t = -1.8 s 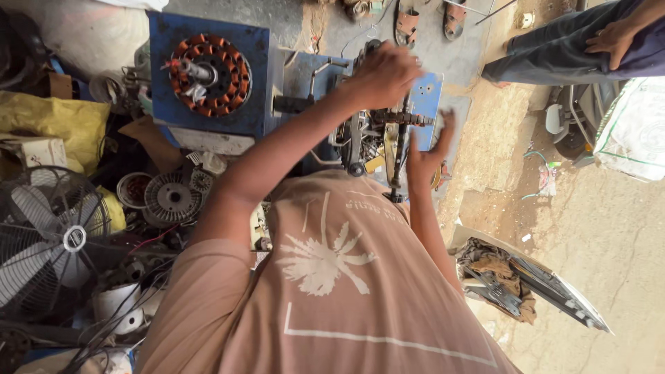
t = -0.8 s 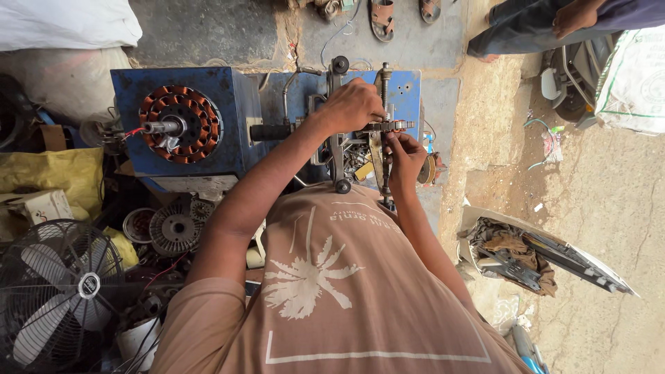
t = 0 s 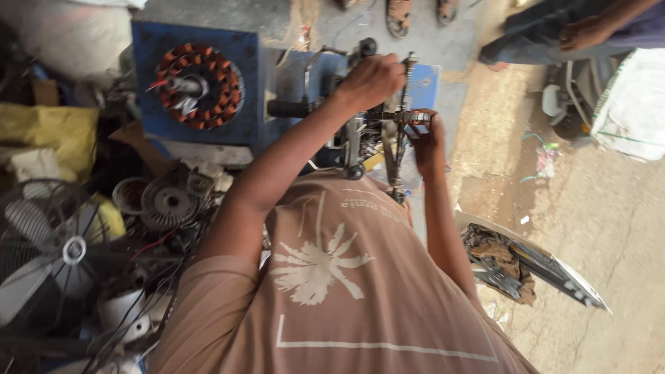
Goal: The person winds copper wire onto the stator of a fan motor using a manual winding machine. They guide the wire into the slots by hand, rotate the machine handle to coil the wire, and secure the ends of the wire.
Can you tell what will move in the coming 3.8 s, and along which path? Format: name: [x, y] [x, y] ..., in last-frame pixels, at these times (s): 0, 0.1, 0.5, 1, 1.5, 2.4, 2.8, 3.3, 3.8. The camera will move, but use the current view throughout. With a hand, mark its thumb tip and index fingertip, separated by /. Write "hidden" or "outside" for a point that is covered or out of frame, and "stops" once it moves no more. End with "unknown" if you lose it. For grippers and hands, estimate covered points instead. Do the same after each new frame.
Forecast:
fan stator being wound (thin steel disc with copper coils): [407, 116] [405, 117] [402, 115] [401, 106] [388, 110] [388, 109] [387, 110] [386, 112] [390, 108]
left hand: [394, 76]/[387, 84] [396, 75]/[388, 83] [392, 68]/[381, 78] [395, 59]/[386, 68] [393, 59]/[387, 65] [388, 60]/[391, 71] [396, 61]/[401, 65] [402, 65]/[406, 67] [406, 64]/[409, 68]
right hand: [437, 117]/[422, 111] [430, 114]/[424, 113] [433, 112]/[416, 113] [402, 114]/[403, 109] [412, 103]/[397, 99] [393, 116]/[384, 111] [390, 117]/[381, 110] [388, 117]/[381, 109] [388, 113]/[382, 104]

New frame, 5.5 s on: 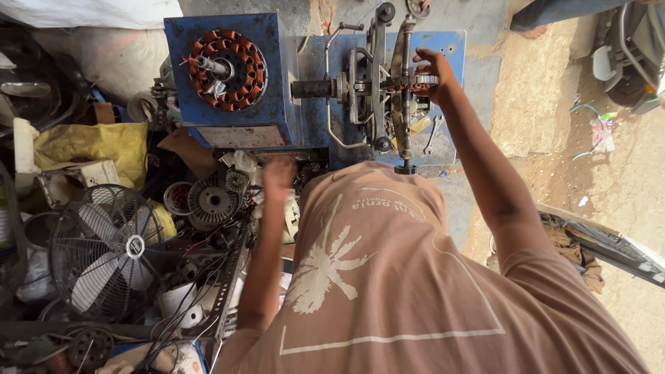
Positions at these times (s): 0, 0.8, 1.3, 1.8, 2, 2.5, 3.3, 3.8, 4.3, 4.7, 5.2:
left hand: [277, 153]/[279, 148] [307, 163]/[306, 163] [308, 158]/[306, 155] [233, 153]/[231, 147] [168, 126]/[176, 117] [182, 99]/[186, 92] [182, 99]/[186, 93] [182, 100]/[183, 94] [181, 101]/[179, 97] [181, 103]/[182, 97] [182, 102]/[188, 97]
right hand: [421, 50]/[418, 62] [404, 55]/[402, 62] [403, 55]/[401, 61] [405, 56]/[404, 60] [403, 55]/[406, 56] [405, 56]/[404, 56] stops

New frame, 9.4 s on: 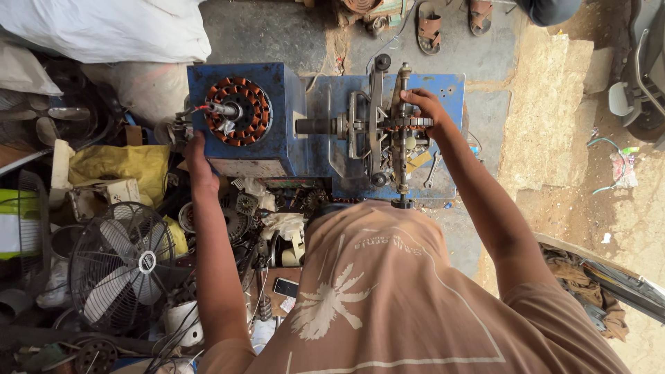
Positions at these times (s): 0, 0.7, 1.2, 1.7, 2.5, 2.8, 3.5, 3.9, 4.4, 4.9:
right hand: [405, 94]/[403, 96] [403, 94]/[403, 95] [404, 92]/[403, 94] [406, 89]/[405, 90] [401, 86]/[398, 88] [402, 86]/[399, 88] [405, 88]/[402, 91] [405, 87]/[401, 91] [411, 85]/[406, 89] [448, 66]/[427, 69]

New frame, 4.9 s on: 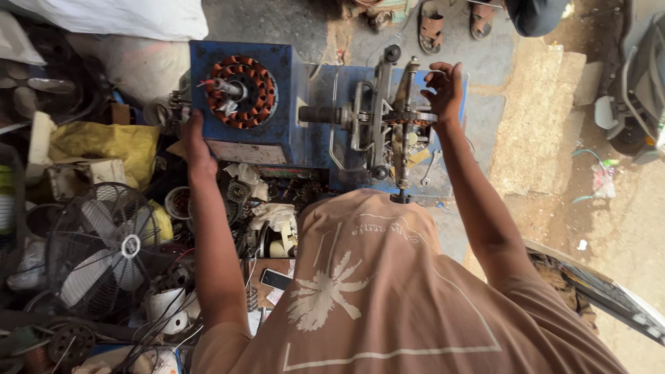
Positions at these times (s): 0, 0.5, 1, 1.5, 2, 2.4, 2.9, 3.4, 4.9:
fan stator being wound (thin steel disc with copper coils): [409, 116] [409, 116] [409, 116] [409, 116] [409, 116] [409, 116] [409, 116] hidden [433, 120]
left hand: [193, 114]/[200, 110] [193, 114]/[204, 108] [193, 113]/[202, 107] [193, 113]/[204, 108] [192, 113]/[200, 107] [192, 112]/[201, 107] [194, 123]/[188, 117] [456, 132]/[455, 106] [407, 137]/[412, 121]
right hand: [458, 67]/[436, 69] [452, 66]/[434, 75] [449, 67]/[433, 78] [445, 69]/[432, 79] [444, 68]/[432, 79] [443, 68]/[431, 79] [437, 100]/[444, 97] [402, 122]/[418, 111] [426, 130]/[438, 117]

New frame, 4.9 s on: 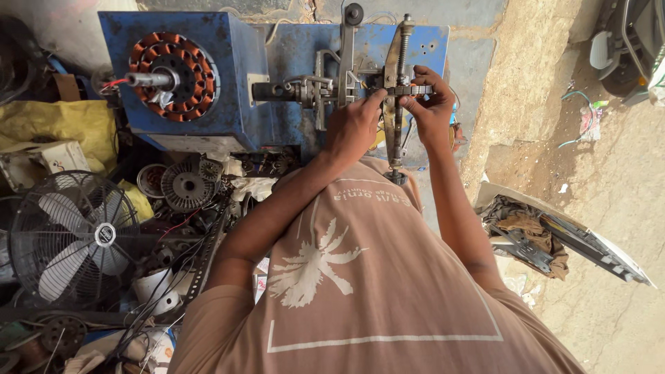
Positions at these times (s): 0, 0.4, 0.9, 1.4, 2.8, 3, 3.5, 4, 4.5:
fan stator being wound (thin steel disc with copper coils): [407, 90] [407, 88] [406, 91] [410, 92] [399, 94] [401, 94] [403, 83] [400, 79] [350, 92]
left hand: [379, 112]/[384, 93] [395, 107]/[385, 111] [387, 119]/[385, 123] [372, 98]/[378, 97] [391, 48]/[395, 47] [394, 40]/[396, 38] [387, 29]/[389, 32] [386, 24]/[384, 29] [387, 20]/[386, 21]
right hand: [400, 100]/[414, 83] [403, 98]/[417, 76] [401, 101]/[407, 84] [395, 118]/[402, 102] [431, 76]/[427, 75] [427, 66]/[420, 76] [425, 65]/[427, 63] [415, 73]/[424, 52] [344, 96]/[343, 90]

